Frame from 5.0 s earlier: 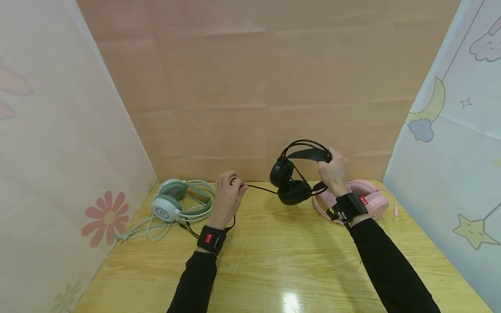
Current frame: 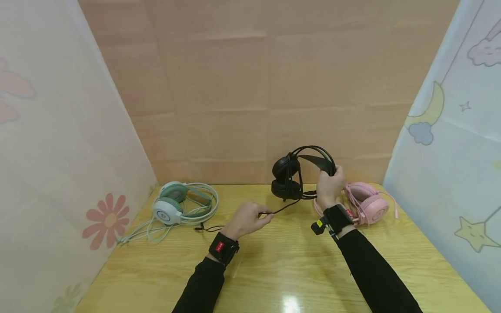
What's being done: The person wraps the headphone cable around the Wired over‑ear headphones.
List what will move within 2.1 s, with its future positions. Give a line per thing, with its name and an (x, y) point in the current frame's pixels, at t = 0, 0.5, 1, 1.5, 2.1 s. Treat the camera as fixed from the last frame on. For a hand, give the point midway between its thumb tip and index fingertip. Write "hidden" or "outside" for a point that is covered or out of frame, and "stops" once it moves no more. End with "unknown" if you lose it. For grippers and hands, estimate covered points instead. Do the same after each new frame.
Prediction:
black wired over-ear headphones: (301, 174) (298, 174) (293, 180) (289, 187) (284, 196)
left hand: (278, 218) (272, 209) (263, 197) (258, 193) (252, 189)

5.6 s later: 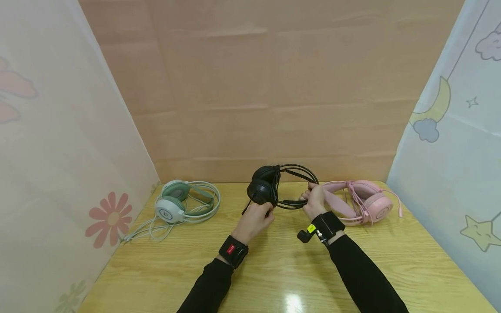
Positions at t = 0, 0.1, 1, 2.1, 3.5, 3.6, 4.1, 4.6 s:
black wired over-ear headphones: (279, 186) (279, 186) (277, 191) (275, 194) stops
left hand: (277, 215) (277, 215) (279, 217) (278, 218) (277, 222) (274, 221) (254, 209) (220, 209)
right hand: (316, 186) (316, 187) (309, 189) (303, 193) (298, 187) (295, 188) (287, 196) (288, 199)

